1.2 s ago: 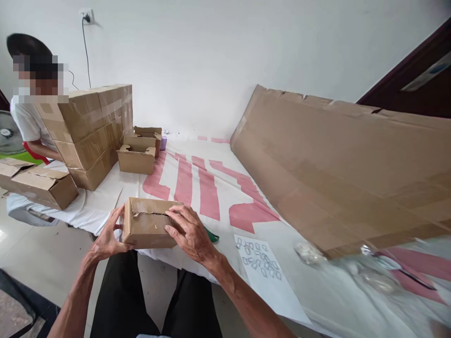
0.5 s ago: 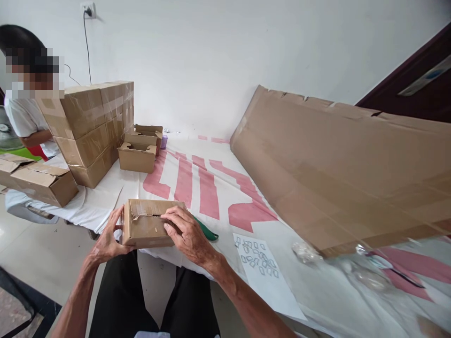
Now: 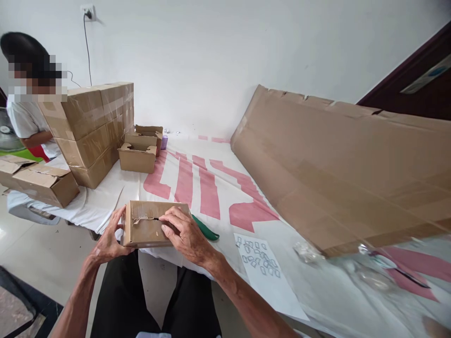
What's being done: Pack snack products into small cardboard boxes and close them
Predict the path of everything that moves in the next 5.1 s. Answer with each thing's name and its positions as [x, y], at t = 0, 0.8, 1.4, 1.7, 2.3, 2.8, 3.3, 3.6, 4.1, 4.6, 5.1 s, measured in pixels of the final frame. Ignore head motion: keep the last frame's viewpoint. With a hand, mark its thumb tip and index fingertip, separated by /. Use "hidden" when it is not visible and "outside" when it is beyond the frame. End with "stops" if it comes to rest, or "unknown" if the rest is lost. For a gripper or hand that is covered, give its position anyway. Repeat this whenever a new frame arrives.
small cardboard box with torn seam: [155, 224] [157, 225] [159, 224] [161, 223] [159, 226] [152, 227] [156, 225] [156, 225] [156, 225] [158, 224] [161, 232]
green utility knife: [206, 230] [206, 230] [206, 230] [206, 230] [206, 230] [206, 230] [197, 221] [203, 213] [198, 217] [231, 204] [195, 229]
left hand: [134, 246]/[128, 205] [134, 246]/[131, 205] [143, 252]/[132, 204] [149, 253]/[135, 204] [142, 248]/[133, 209] [136, 239]/[133, 219] [138, 229]/[138, 218] [136, 231]/[136, 216] [136, 228]/[137, 213] [137, 224]/[138, 209] [140, 228]/[141, 215]
right hand: [164, 224]/[158, 223] [164, 224]/[161, 227] [177, 215]/[178, 221] [184, 213]/[184, 219] [164, 223]/[156, 221] [176, 218]/[164, 214] [200, 228]/[197, 222] [205, 213]/[201, 215] [193, 214]/[204, 223] [225, 204]/[230, 211] [193, 217]/[187, 215]

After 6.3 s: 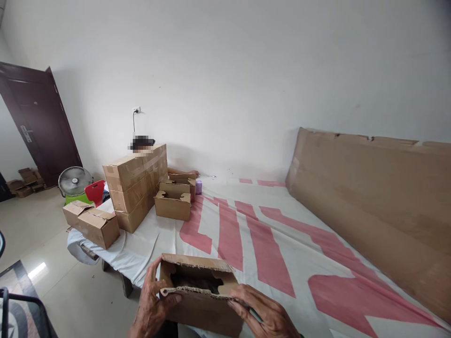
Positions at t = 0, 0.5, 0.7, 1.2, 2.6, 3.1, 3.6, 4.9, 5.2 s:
small cardboard box with torn seam: [199, 293] [200, 292] [199, 292] [197, 294] [197, 292] [197, 293] [197, 286] [200, 290] [203, 281]
light blue snack packet: hidden hidden hidden [192, 288] [194, 287] [195, 286] [196, 285] [196, 292] [200, 271]
left hand: [180, 296]/[178, 299] [175, 295]/[173, 290] [175, 296]/[169, 299] [173, 306]/[171, 298] [167, 305]/[169, 277] [170, 302]/[173, 264] [171, 299]/[167, 250] [179, 306]/[172, 254] [181, 302]/[172, 246]
right hand: [231, 295]/[230, 306] [233, 297]/[227, 298] [234, 296]/[227, 299] [233, 302]/[228, 308] [232, 308]/[225, 309] [235, 307]/[224, 307] [237, 307]/[227, 304] [212, 290]/[212, 296] [215, 255]/[217, 266]

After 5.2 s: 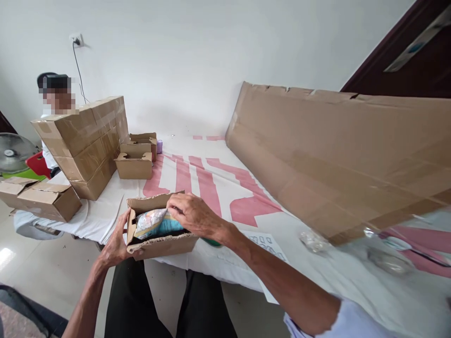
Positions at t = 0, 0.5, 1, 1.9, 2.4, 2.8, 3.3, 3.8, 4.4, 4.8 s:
small cardboard box with torn seam: [161, 230] [169, 236] [169, 236] [169, 236] [168, 231] [154, 206] [136, 186] [133, 179] [135, 169] [135, 169]
light blue snack packet: [158, 223] [157, 203] [147, 179] [148, 176] [134, 189] [137, 177] hidden hidden hidden hidden
left hand: [143, 252]/[133, 208] [143, 210]/[140, 198] [135, 178]/[133, 185] [133, 182]/[131, 178] [127, 187]/[124, 192] [127, 171]/[122, 169] [141, 210]/[138, 210] [140, 189]/[136, 192] [141, 188]/[138, 181] [67, 215]/[82, 188]
right hand: [170, 207]/[171, 216] [167, 182]/[174, 191] [159, 175]/[161, 180] [166, 178]/[163, 173] [185, 217]/[181, 210] [171, 198]/[172, 193] [156, 181]/[157, 180] [201, 233]/[197, 228] stops

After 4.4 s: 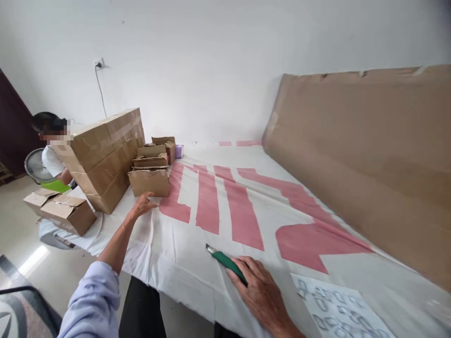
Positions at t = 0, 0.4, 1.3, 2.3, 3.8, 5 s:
green utility knife: [228, 264] [228, 264] [228, 264] [228, 264] [228, 264] [179, 235]
small taped cardboard box: [70, 214] [71, 215] [108, 230] [169, 250] [167, 258] [174, 258]
left hand: [156, 202]/[153, 195] [80, 229]/[95, 201] [118, 245]/[130, 212] [146, 272]/[137, 227] [147, 270]/[143, 238] [147, 286]/[143, 243]
right hand: [230, 268]/[227, 260] [228, 272]/[227, 263] [229, 269]/[227, 261] [226, 260]/[224, 251] [159, 259]/[158, 261] [177, 240]/[175, 241]

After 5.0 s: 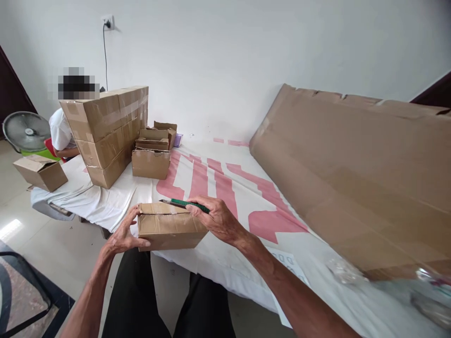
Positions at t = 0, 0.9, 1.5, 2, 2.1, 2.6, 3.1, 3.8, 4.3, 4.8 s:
green utility knife: [185, 204] [220, 237] [211, 210] [173, 211] [170, 211] [155, 210] [201, 208] [215, 233] stops
left hand: [152, 243]/[147, 211] [160, 249]/[143, 208] [153, 249]/[139, 212] [147, 235]/[142, 221] [147, 236]/[143, 219] [146, 237]/[143, 216] [145, 236]/[142, 212] [146, 237]/[144, 208] [148, 236]/[146, 208] [149, 237]/[148, 208]
right hand: [186, 206]/[181, 208] [211, 234]/[213, 232] [215, 211]/[214, 216] [178, 210]/[172, 214] [173, 209]/[169, 214] [160, 208]/[167, 216] [199, 204]/[205, 209] [193, 199]/[190, 195] [155, 204]/[154, 203] [158, 190]/[164, 195]

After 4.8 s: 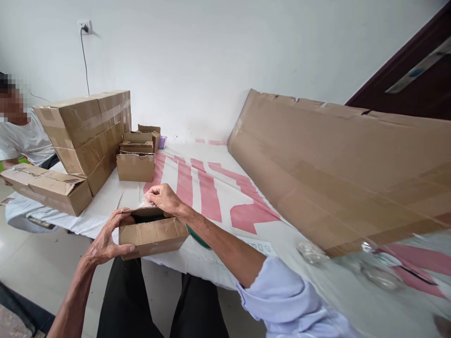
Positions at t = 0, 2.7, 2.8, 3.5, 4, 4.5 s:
small taped cardboard box: [151, 233] [149, 221] [153, 223] [153, 224] [153, 228] [156, 230]
scrap of clear tape: [147, 201] [312, 240] hidden hidden hidden hidden
left hand: [136, 245]/[134, 215] [129, 231]/[128, 203] [129, 234]/[129, 203] [122, 222]/[128, 206] [138, 251]/[131, 206] [139, 257]/[129, 207]
right hand: [143, 195]/[150, 200] [318, 239]/[311, 234] [311, 235]/[306, 229] [175, 241]/[174, 238] [166, 238]/[169, 240] [157, 239]/[149, 229]

